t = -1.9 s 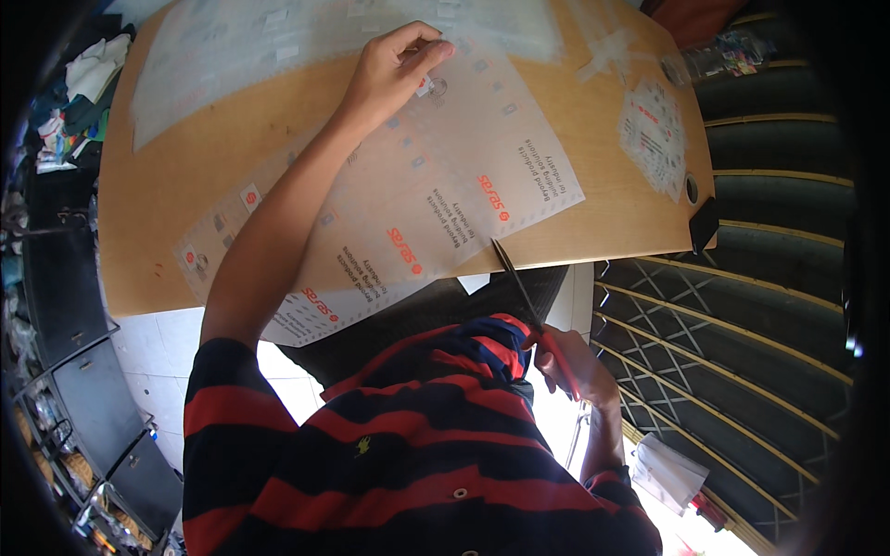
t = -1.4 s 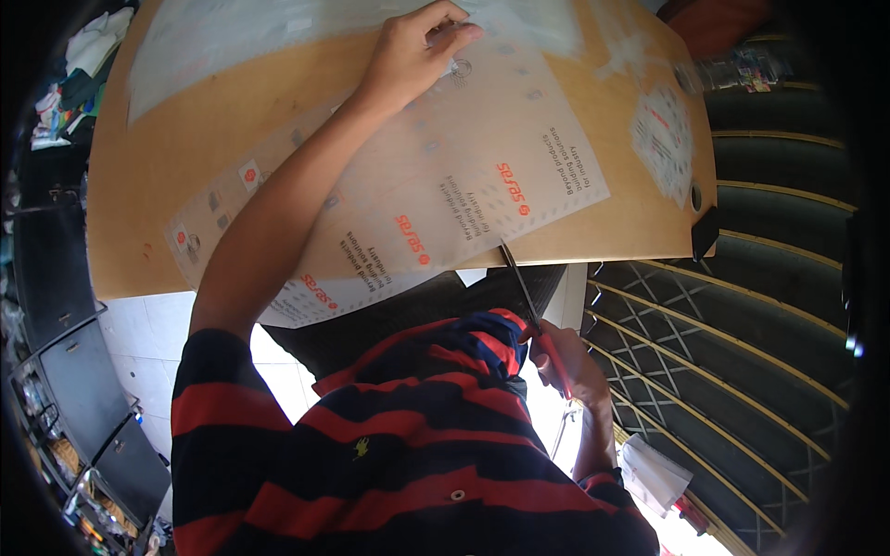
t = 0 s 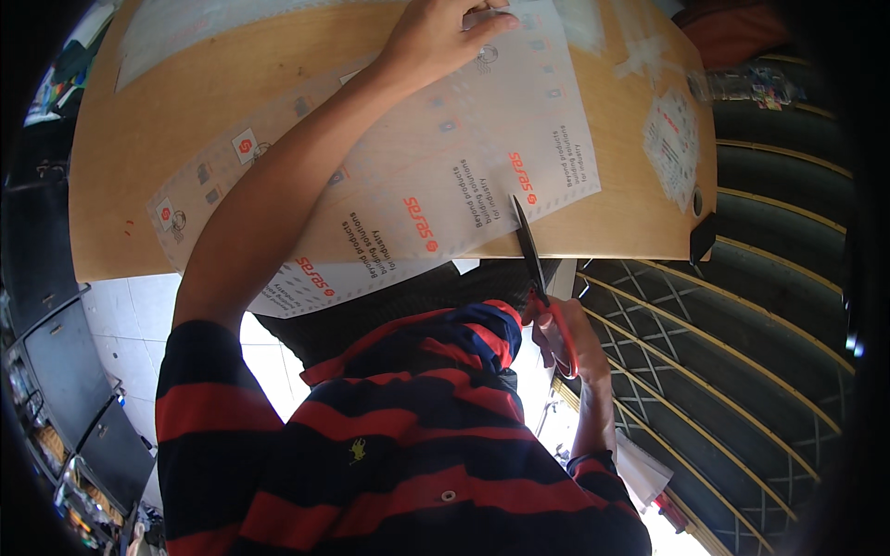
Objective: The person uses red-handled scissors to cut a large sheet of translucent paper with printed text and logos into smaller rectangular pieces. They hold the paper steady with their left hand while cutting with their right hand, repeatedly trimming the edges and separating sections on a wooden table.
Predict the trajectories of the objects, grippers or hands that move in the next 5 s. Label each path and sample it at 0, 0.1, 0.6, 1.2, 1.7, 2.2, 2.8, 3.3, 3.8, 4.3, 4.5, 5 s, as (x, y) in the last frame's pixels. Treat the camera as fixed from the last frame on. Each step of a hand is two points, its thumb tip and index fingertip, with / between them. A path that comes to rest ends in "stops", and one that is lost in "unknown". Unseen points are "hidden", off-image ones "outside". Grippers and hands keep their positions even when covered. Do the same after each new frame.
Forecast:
red-handled scissors: (542, 295) (542, 295) (538, 293) (536, 277) (534, 273) (535, 261) (537, 255) (532, 251) (531, 243) (539, 227) (540, 225) (543, 207)
right hand: (542, 315)/(530, 328) (541, 315)/(531, 330) (538, 315)/(529, 335) (536, 299)/(521, 313) (530, 294)/(522, 313) (530, 272)/(530, 308) (526, 260)/(541, 308) (530, 249)/(530, 298) (528, 242)/(531, 298) (526, 224)/(536, 288) (521, 224)/(539, 287) (528, 203)/(538, 267)

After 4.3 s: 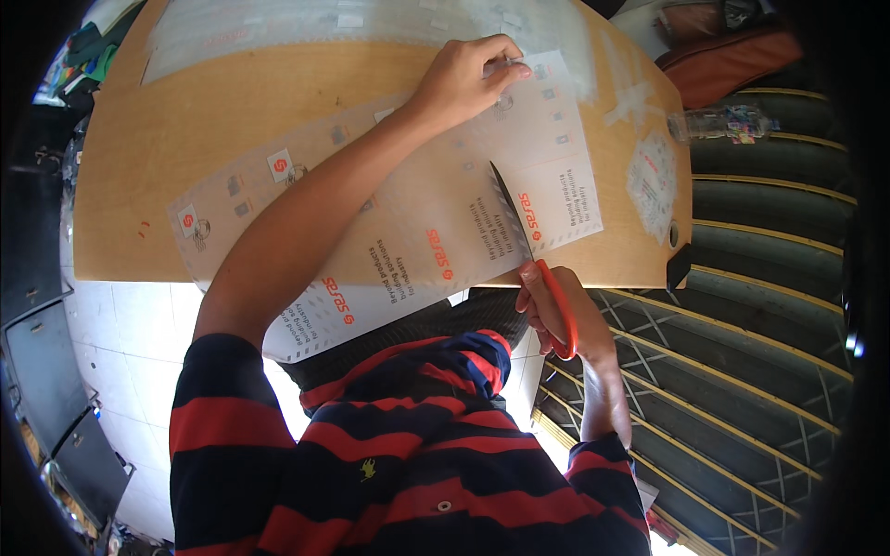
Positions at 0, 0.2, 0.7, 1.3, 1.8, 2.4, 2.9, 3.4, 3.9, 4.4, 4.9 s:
red-handled scissors: (535, 260) (536, 258) (541, 242) (546, 245) (537, 228) (531, 217) (527, 207) (522, 196) (516, 187) (513, 171) (511, 166)
large translucent printed sheet: (399, 202) (397, 202) (390, 203) (385, 203) (382, 203) (380, 202) (382, 201) (382, 202) (382, 200) (382, 200) (372, 204)
left hand: (528, 75)/(515, 73) (528, 76)/(516, 73) (527, 69)/(517, 69) (520, 53)/(511, 60) (525, 62)/(516, 66) (528, 67)/(518, 69) (527, 70)/(517, 72) (525, 69)/(516, 71) (527, 65)/(517, 68) (516, 62)/(511, 65) (431, 75)/(420, 70)
right hand: (526, 257)/(531, 315) (522, 258)/(533, 314) (530, 239)/(533, 296) (560, 240)/(529, 296) (531, 226)/(534, 284) (521, 217)/(535, 275) (513, 210)/(541, 274) (509, 191)/(539, 262) (509, 176)/(530, 251) (503, 159)/(527, 239) (503, 158)/(526, 233)

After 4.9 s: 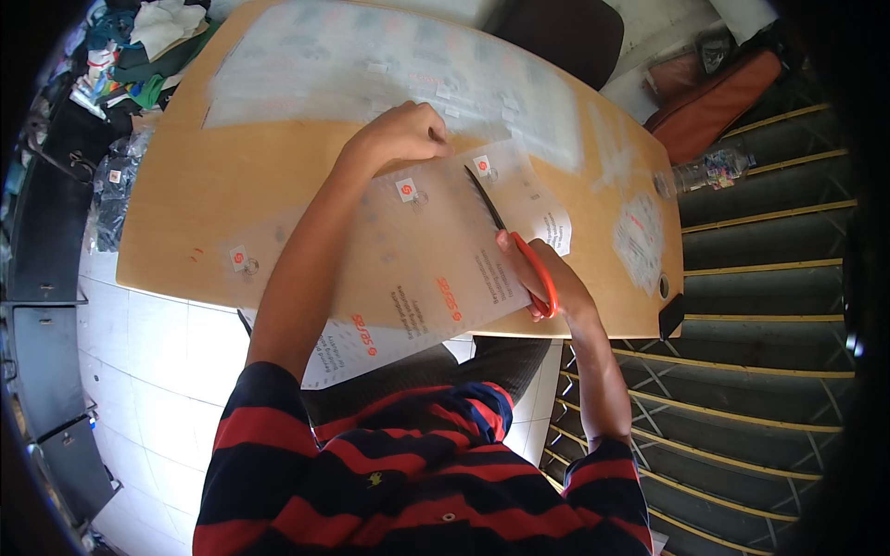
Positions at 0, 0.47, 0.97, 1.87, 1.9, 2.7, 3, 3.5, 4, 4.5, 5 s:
red-handled scissors: (506, 234) (503, 220) (501, 209) (554, 295) (558, 308) (529, 396) (527, 401) (522, 396) (528, 391) stops
large translucent printed sheet: (395, 261) (389, 258) (390, 257) (396, 245) (394, 247) (383, 199) stops
left hand: (443, 156)/(434, 150) (453, 159)/(447, 155) (450, 156)/(447, 154) (483, 178)/(463, 144) (491, 187)/(470, 149) (498, 337)/(541, 310) (492, 328)/(512, 304) (498, 328)/(512, 323) (501, 333)/(519, 330) stops
right hand: (499, 227)/(520, 290) (500, 215)/(510, 271) (493, 206)/(508, 257) (559, 307)/(530, 327) (564, 320)/(532, 335) (537, 414)/(502, 406) (530, 419)/(497, 419) (532, 409)/(496, 421) (535, 396)/(504, 422) stops

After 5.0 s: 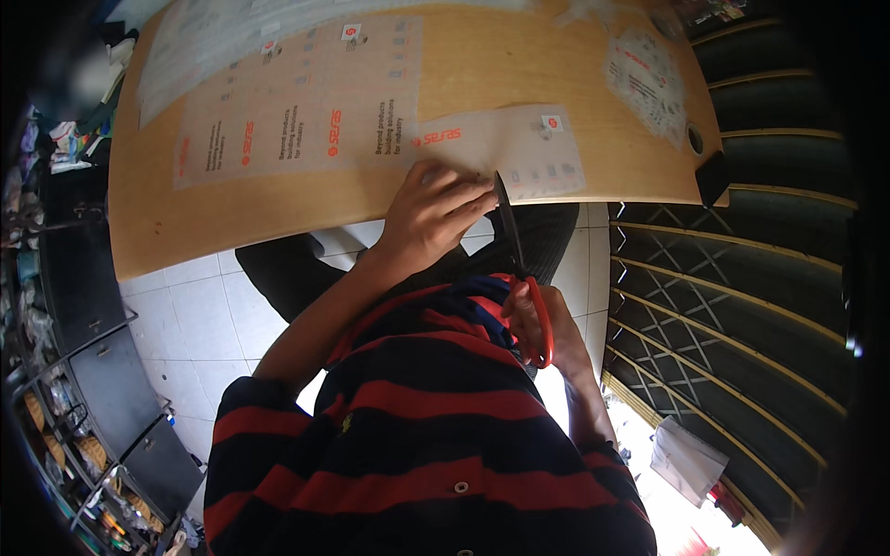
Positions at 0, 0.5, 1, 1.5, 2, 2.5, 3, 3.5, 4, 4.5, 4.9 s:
red-handled scissors: (523, 275) (517, 258) (518, 248) (519, 242) (517, 234) (515, 217) (512, 200) (506, 196) (506, 216) (585, 249) (614, 271)
translucent paper piece with stamp logo: (515, 153) (514, 155) (516, 159) (524, 166) (534, 167) (536, 163) (539, 156) (542, 158) (542, 158) (551, 146) (681, 86)
translucent paper piece with red lettering: hidden hidden hidden hidden hidden hidden (450, 156) (445, 158) (420, 154) (492, 139) (668, 90)
left hand: (473, 207)/(489, 201) (474, 208)/(491, 202) (477, 209)/(489, 204) (476, 213)/(489, 209) (481, 219)/(490, 212) (481, 214)/(488, 209) (481, 209)/(489, 201) (471, 211)/(476, 206) (440, 182)/(444, 175) (486, 163)/(522, 151) (637, 78)/(678, 79)
right hand: (523, 279)/(510, 325) (513, 258)/(503, 306) (510, 249)/(511, 300) (513, 248)/(513, 299) (513, 237)/(500, 285) (512, 215)/(503, 272) (508, 194)/(505, 259) (503, 190)/(506, 256) (510, 215)/(495, 271) (589, 255)/(553, 278) (634, 288)/(575, 301)

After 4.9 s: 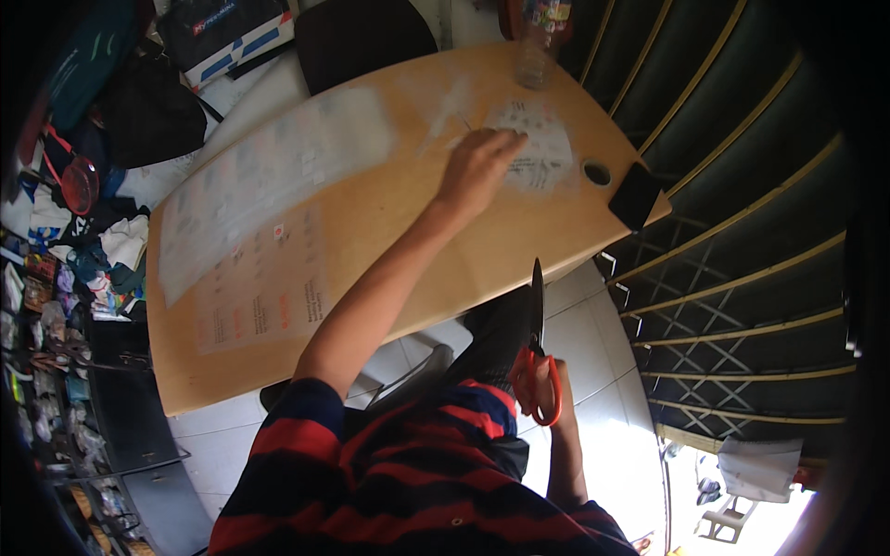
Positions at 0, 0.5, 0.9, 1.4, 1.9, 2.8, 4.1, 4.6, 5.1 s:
red-handled scissors: (537, 349) (538, 344) (475, 341) (428, 367) (432, 399) (437, 402) (426, 382) (417, 382) (419, 367)
large translucent printed sheet: (260, 285) (260, 285) (260, 285) (260, 285) (306, 299) (322, 305) stops
translucent paper piece with stamp logo: (534, 140) (523, 154) stops
left hand: (493, 162)/(525, 138) (434, 533)/(483, 509) outside (332, 400)/(323, 359) (360, 352)/(336, 317) (371, 353)/(361, 328) (372, 351)/(365, 331) (380, 345)/(373, 331) (387, 345)/(380, 332)
right hand: (549, 360)/(518, 388) (547, 352)/(518, 378) (473, 357)/(464, 378) (428, 388)/(433, 399) (429, 414)/(431, 421) (433, 410)/(448, 436) (417, 390)/(437, 422) (407, 386)/(436, 424) (408, 373)/(440, 412)

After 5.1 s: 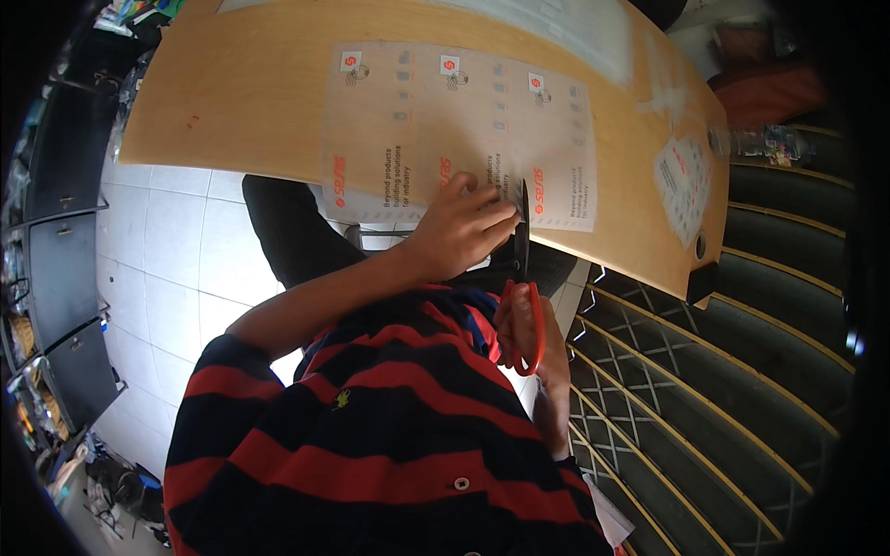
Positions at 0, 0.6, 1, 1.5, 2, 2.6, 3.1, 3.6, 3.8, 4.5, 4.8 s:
red-handled scissors: (523, 278) (522, 268) (519, 262) (518, 253) (518, 248) (521, 244) (527, 233) (530, 220) (530, 219) (531, 197) (531, 193)
large translucent printed sheet: (460, 139) (459, 142) (459, 151) (465, 159) (473, 166) (461, 164) (453, 162) stops
left hand: (500, 231)/(514, 218) (493, 236)/(509, 226) (495, 242)/(508, 232) (493, 248)/(504, 239) (489, 259)/(497, 245) unknown
right hand: (521, 282)/(500, 328) (524, 268)/(501, 320) (519, 264)/(497, 322) (522, 250)/(495, 307) (523, 243)/(494, 301) (523, 238)/(498, 299) (527, 227)/(503, 293) (531, 209)/(512, 284) (529, 208)/(512, 280) (533, 190)/(517, 260) (529, 184)/(519, 256)

